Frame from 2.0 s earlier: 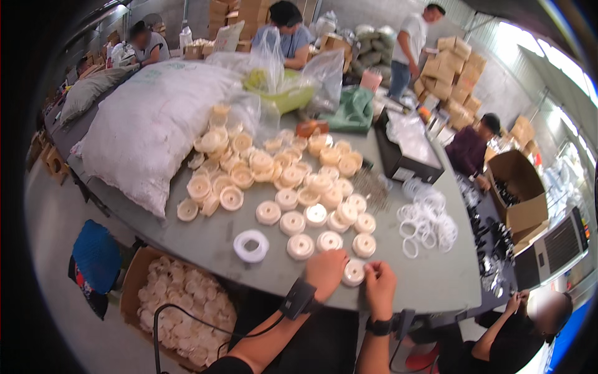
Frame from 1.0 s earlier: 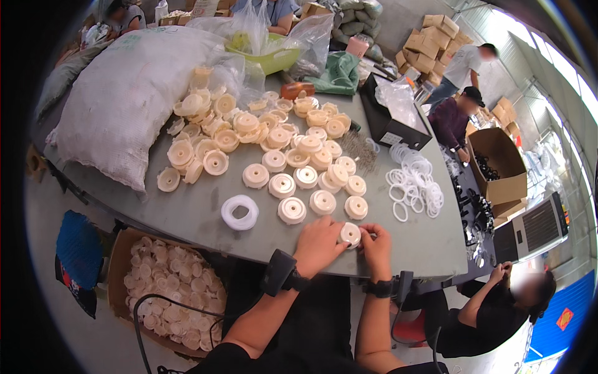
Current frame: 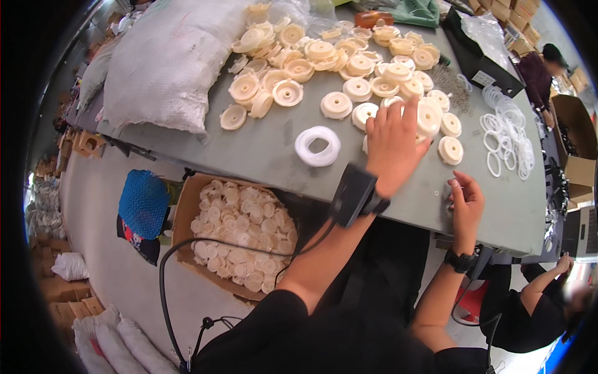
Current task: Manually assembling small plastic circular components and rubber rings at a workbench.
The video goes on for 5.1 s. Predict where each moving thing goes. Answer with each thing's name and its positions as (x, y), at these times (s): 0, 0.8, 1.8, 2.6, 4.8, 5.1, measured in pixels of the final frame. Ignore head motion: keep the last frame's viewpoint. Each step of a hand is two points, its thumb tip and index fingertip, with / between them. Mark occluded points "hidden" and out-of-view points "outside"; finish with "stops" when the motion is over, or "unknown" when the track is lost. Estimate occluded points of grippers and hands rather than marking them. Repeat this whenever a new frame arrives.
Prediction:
cream plastic round cap: (427, 117) (397, 110) stops
cream plastic round cap: hidden (361, 97) (426, 186) stops
white rubber ring: hidden hidden (317, 146) (428, 193) (424, 188) hidden
left hand: (426, 141)/(412, 99) (334, 95)/(338, 90) (317, 154)/(312, 146) (413, 195)/(417, 185) (413, 169)/(406, 168) (313, 142)/(309, 127)
right hand: (454, 182)/(454, 174) (455, 184)/(454, 179) (455, 185)/(453, 179) (444, 197)/(428, 192) (444, 177)/(442, 177) (437, 186)/(448, 170)

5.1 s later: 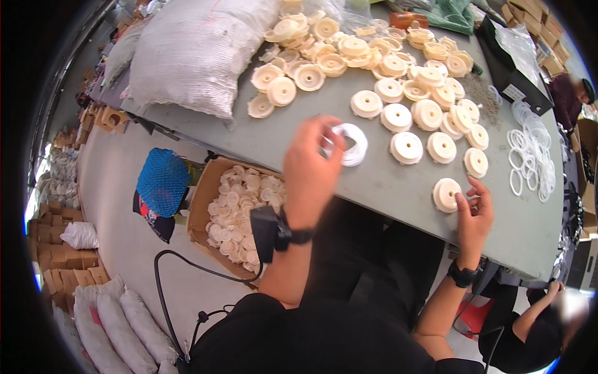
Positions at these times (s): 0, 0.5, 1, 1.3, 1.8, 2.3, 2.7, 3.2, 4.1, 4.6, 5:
cream plastic round cap: (448, 194) (448, 194) (458, 180) (460, 172) (463, 174) (463, 174) (463, 174) (463, 174) (467, 168) (472, 166) (472, 166)
cream plastic round cap: (281, 92) (284, 89) (409, 177) (438, 187) (443, 189) (443, 189) (443, 189) (443, 189) (443, 189) (453, 194) (459, 197)
cream plastic round cap: (261, 106) (261, 106) (261, 106) (261, 106) (260, 103) (407, 186) (425, 197) (425, 197) (425, 197) (437, 188) (433, 186)
cream plastic round cap: hidden hidden hidden hidden hidden hidden hidden (302, 69) (394, 178) (403, 180) (402, 179)
left hand: (337, 138)/(334, 122) (281, 93)/(270, 81) (395, 169)/(398, 153) (431, 181)/(432, 167) (262, 110)/(253, 102) (408, 177)/(383, 180) (341, 99)/(325, 80) (305, 73)/(299, 62) (384, 214)/(395, 177) (393, 220)/(404, 174) (320, 76)/(317, 50)
right hand: (457, 195)/(470, 180) (462, 188)/(466, 179) (440, 191)/(461, 164) (465, 178)/(482, 164) (472, 189)/(478, 180) (473, 191)/(479, 182) (477, 193)/(481, 183) (473, 192)/(476, 184) (460, 196)/(471, 183) (430, 202)/(443, 182) (444, 197)/(452, 185)

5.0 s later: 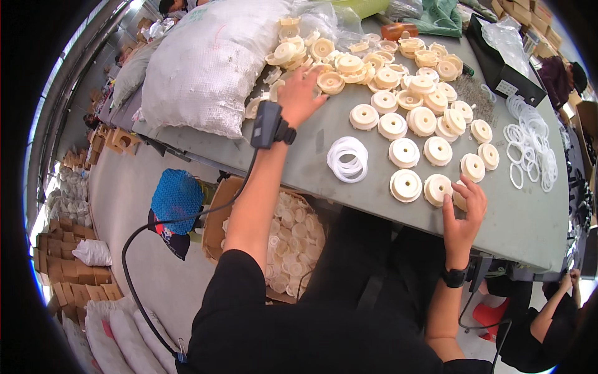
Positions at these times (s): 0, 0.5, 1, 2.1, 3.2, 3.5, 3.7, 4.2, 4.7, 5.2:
cream plastic round cap: (460, 197) (464, 198) (473, 202) hidden (462, 187) stops
cream plastic round cap: hidden hidden hidden (452, 182) (494, 193) stops
cream plastic round cap: hidden hidden hidden hidden (463, 230) (480, 224) (474, 220) (479, 210) stops
cream plastic round cap: hidden hidden hidden hidden (447, 226) (441, 229) (428, 223) (439, 232) (455, 216) (457, 210)
cream plastic round cap: hidden hidden hidden hidden (431, 256) (421, 254) (408, 247) (416, 255) (412, 244) (422, 234)
left hand: (325, 95)/(321, 70) (326, 93)/(324, 83) (315, 69)/(317, 72) (434, 190)/(456, 182) (441, 238)/(450, 242) (432, 233)/(441, 239) (419, 225)/(428, 233) (427, 235)/(437, 240) (421, 225)/(427, 234) (418, 220)/(427, 215)
right hand: (447, 199)/(454, 187) (454, 198)/(458, 191) (460, 199)/(469, 188) (488, 188)/(468, 159) (436, 256)/(463, 210) (467, 237)/(491, 209) (461, 236)/(483, 207) (427, 260)/(444, 225) (448, 231)/(465, 210) (420, 246)/(432, 224)

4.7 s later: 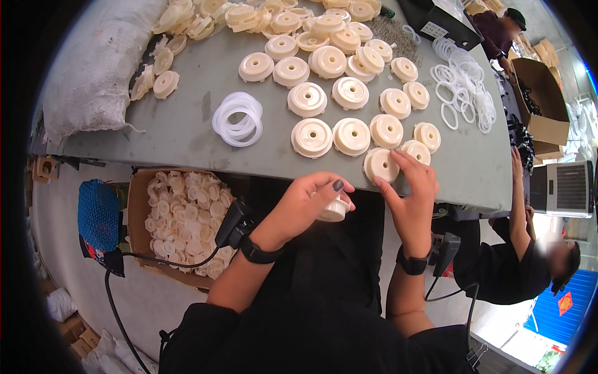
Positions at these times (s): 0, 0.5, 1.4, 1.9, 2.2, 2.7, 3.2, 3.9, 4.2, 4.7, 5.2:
cream plastic round cap: (333, 208) (344, 194) (355, 152) stops
bunch of white rubber rings: (238, 119) (238, 119) (238, 119) (238, 119) (240, 120) (238, 115) (230, 105) (290, 149) (284, 169) (307, 191) (335, 175)
white rubber ring: hidden hidden hidden hidden hidden hidden hidden hidden (340, 160) (363, 177) (359, 151)
left hand: (340, 184)/(351, 191) (335, 178)/(345, 170) (354, 174)/(343, 138) (241, 133)/(223, 110) (233, 124)/(226, 115) (227, 111)/(220, 102) (214, 100)/(211, 93) (286, 124)/(299, 108) (293, 136)/(301, 126) (341, 167)/(341, 149) (334, 156)/(333, 148)
right hand: (375, 183)/(393, 157) (344, 207)/(354, 179) (384, 183)/(386, 172) (387, 177)/(386, 169) (372, 184)/(371, 175) (369, 187)/(368, 177) unknown

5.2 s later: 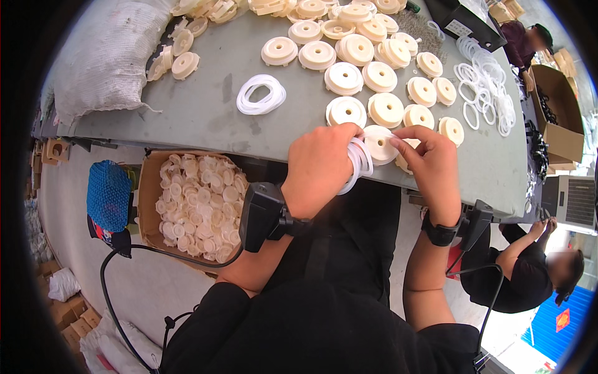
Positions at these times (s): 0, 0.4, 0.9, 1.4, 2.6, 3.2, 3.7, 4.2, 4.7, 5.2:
bunch of white rubber rings: (356, 165) (362, 165) (364, 161) (348, 160) (346, 166) (315, 166) (336, 181) (381, 174) (390, 156) hidden
white rubber ring: (381, 142) (382, 138) (379, 135) (370, 150) hidden hidden hidden hidden hidden hidden
white rubber ring: hidden hidden hidden hidden hidden (359, 148) (438, 174) (410, 158) (406, 149) (408, 142)
left hand: (356, 146)/(355, 138) (356, 146)/(358, 137) (351, 144)/(358, 134) (342, 148)/(346, 139) (358, 150)/(359, 128) (352, 136)/(363, 128) (376, 139)/(390, 134) (403, 156)/(402, 143) (385, 142)/(391, 135) (382, 133)/(392, 130)
right hand: (397, 144)/(401, 138) (401, 142)/(400, 136) (399, 130)/(398, 127) (389, 138)/(391, 134) (365, 166)/(362, 152) (384, 156)/(375, 134) (455, 182)/(456, 169) (421, 155)/(424, 151) (421, 154)/(423, 150) (425, 145)/(426, 142)

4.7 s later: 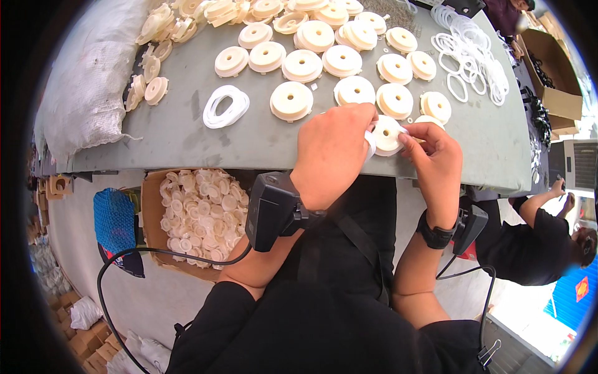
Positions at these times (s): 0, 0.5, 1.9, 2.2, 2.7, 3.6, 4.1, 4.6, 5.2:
bunch of white rubber rings: (369, 145) hidden (382, 136) (373, 158) (331, 140) (421, 140) (419, 133) (424, 130) (432, 125)
white rubber ring: hidden hidden hidden (407, 152) (431, 134) (436, 133) (435, 129) (433, 128) hidden
left hand: (360, 130)/(368, 122) (357, 121)/(368, 116) (384, 114)/(394, 94) (402, 144)/(401, 128) (347, 86)/(363, 98) (414, 129)/(419, 120) (410, 122)/(419, 114) (416, 113)/(418, 108) (444, 118)/(444, 114)
right hand: (405, 137)/(406, 132) (408, 126)/(410, 124) (404, 154)/(409, 135) (436, 150)/(420, 148) (460, 145)/(452, 135) (449, 146)/(450, 141) (450, 136)/(448, 134) (445, 127)/(446, 129) (447, 138)/(443, 135)

